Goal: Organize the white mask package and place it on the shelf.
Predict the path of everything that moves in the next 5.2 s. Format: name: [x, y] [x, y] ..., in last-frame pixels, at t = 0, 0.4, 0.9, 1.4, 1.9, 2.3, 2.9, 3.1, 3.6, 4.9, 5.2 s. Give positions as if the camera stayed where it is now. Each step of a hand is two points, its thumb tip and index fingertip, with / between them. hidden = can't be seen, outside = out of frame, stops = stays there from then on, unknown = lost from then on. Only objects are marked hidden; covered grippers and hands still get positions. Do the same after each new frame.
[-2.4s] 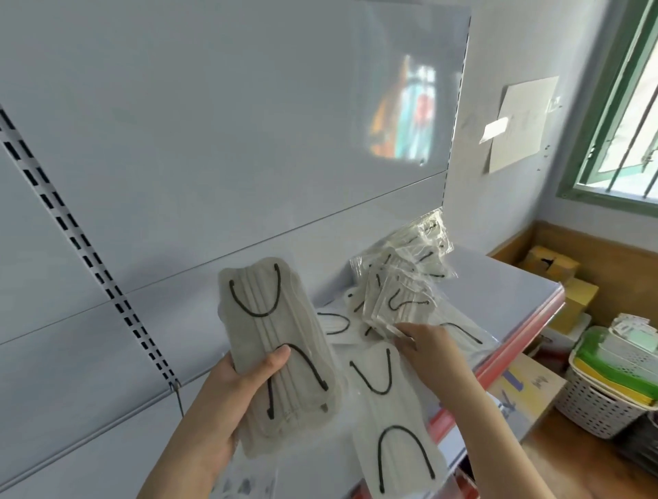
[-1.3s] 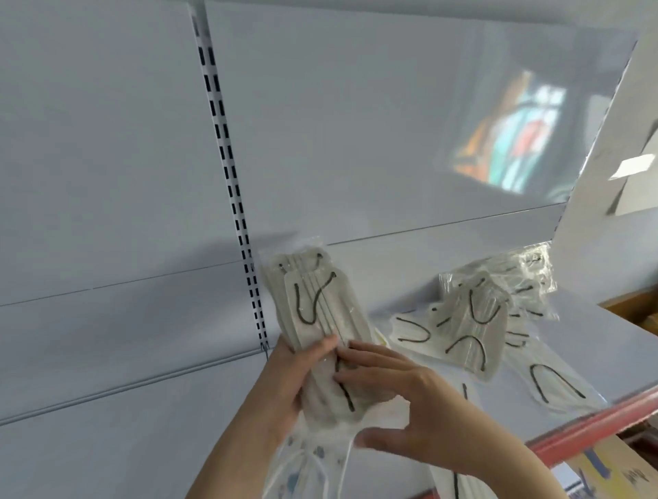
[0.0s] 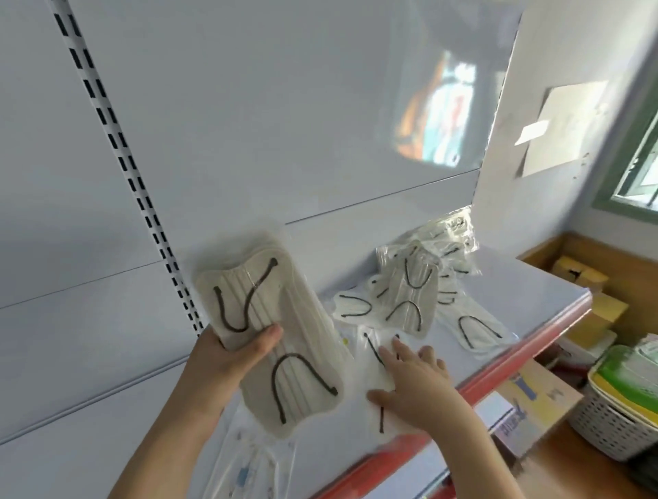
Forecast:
stack of grayish-white wrapped masks with black loops: [276, 337] [334, 323] [358, 312] [378, 308] [396, 294] [420, 303] [418, 309] [401, 289] [153, 345] hidden hidden
left hand: [287, 337]/[273, 311] [344, 308]/[335, 303] [375, 287]/[345, 288] [391, 285]/[364, 279] [409, 286]/[370, 265] [428, 316]/[420, 296] [434, 340]/[411, 307] [413, 318]/[392, 294] [140, 415]/[116, 387] unknown
right hand: [370, 389]/[378, 344] [390, 291]/[444, 262] [437, 251]/[456, 247] [421, 204]/[420, 205] [388, 252]/[403, 223] [427, 306]/[423, 267] [431, 312]/[414, 276] [403, 275]/[391, 262] [158, 319]/[153, 308] unknown

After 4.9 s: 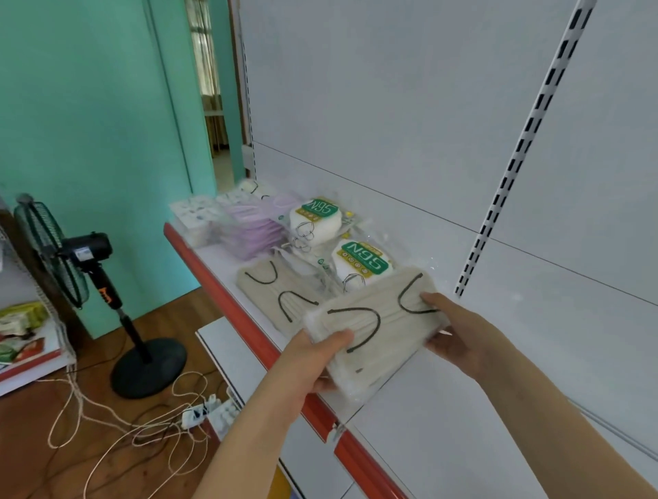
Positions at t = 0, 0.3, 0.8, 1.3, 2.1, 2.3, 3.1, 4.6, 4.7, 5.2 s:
stack of grayish-white wrapped masks with black loops: [376, 329] [314, 291] [283, 273] [287, 268] [315, 289] [315, 289] hidden hidden hidden hidden
left hand: [352, 336]/[348, 331] [277, 262]/[257, 260] [275, 252]/[227, 246] [313, 265]/[269, 242] [485, 324]/[482, 284] outside unknown
right hand: [417, 299]/[417, 303] [355, 309]/[355, 308] [312, 290]/[327, 289] [298, 302]/[314, 282] [562, 268]/[575, 239] outside unknown

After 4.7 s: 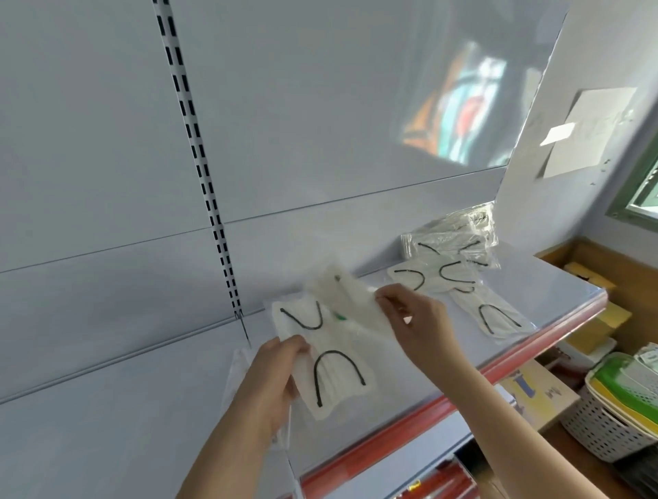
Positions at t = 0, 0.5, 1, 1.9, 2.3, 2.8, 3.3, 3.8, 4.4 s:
stack of white wrapped masks with black loops: [324, 352] [338, 347] [338, 329] [340, 324] [391, 309] [418, 298] [402, 300] [416, 296] [397, 294]
left hand: [305, 345]/[314, 340] [297, 311]/[339, 343] [319, 373]/[329, 349] [355, 334]/[355, 320] [411, 289]/[408, 287] [437, 279]/[432, 280] [417, 278]/[409, 273] [430, 260]/[423, 259] [397, 264]/[387, 265]
right hand: [383, 301]/[378, 301] [366, 362]/[356, 365] [369, 326]/[378, 343] [436, 287]/[472, 277] [482, 283]/[500, 290] [465, 239]/[461, 246] [469, 200]/[468, 203] [420, 232]/[419, 231] [485, 197]/[488, 206]

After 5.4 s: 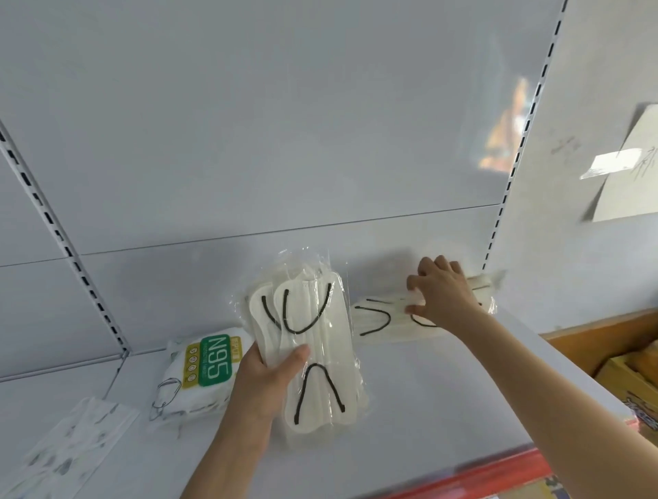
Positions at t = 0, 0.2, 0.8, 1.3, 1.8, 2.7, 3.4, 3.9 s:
stack of white wrapped masks with black loops: [308, 348] [292, 347] [292, 309] [344, 296] [341, 355] [355, 372] [364, 379] [370, 370]
left hand: [318, 346]/[303, 331] [297, 342]/[287, 326] [299, 311]/[292, 290] [341, 336]/[321, 293] [351, 381]/[336, 324] [341, 385]/[341, 331] [330, 404]/[301, 321] [322, 411]/[312, 347]
right hand: [403, 306]/[407, 286] [412, 270]/[432, 263] [421, 238]/[404, 226] [347, 303]/[370, 240] [343, 353]/[355, 267] [394, 388]/[397, 344] [411, 397]/[414, 318] [413, 402]/[409, 355]

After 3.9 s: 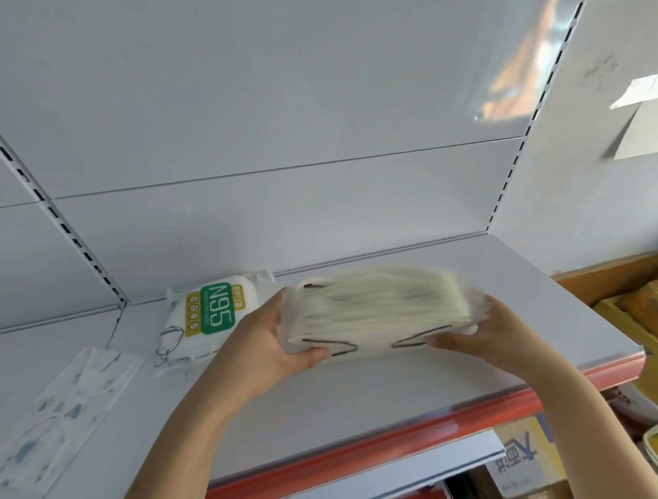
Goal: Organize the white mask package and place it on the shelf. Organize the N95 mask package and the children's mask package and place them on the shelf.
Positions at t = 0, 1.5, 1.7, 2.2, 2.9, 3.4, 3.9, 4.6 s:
stack of white wrapped masks with black loops: [380, 314] outside hidden hidden outside outside stops
children's mask package with blue print: [64, 417] [64, 417] [64, 417] [64, 417] [64, 417] [64, 417] [64, 417] [25, 386]
left hand: [331, 355]/[318, 293] outside unknown
right hand: [427, 344]/[420, 298] outside outside unknown

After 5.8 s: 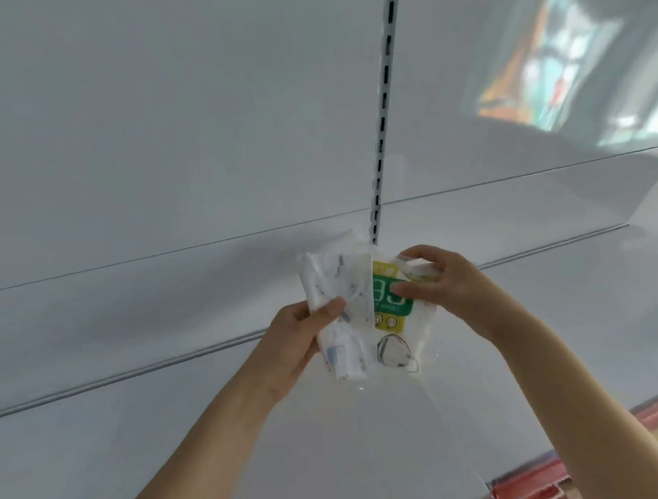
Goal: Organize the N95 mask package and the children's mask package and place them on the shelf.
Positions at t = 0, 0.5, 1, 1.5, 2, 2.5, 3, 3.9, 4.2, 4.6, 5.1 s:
N95 mask package with green label: [396, 309] outside outside outside stops
children's mask package with blue print: [337, 314] outside hidden hidden hidden hidden hidden hidden hidden hidden hidden
left hand: [341, 302]/[350, 304] outside unknown
right hand: [388, 289]/[394, 265] outside outside unknown

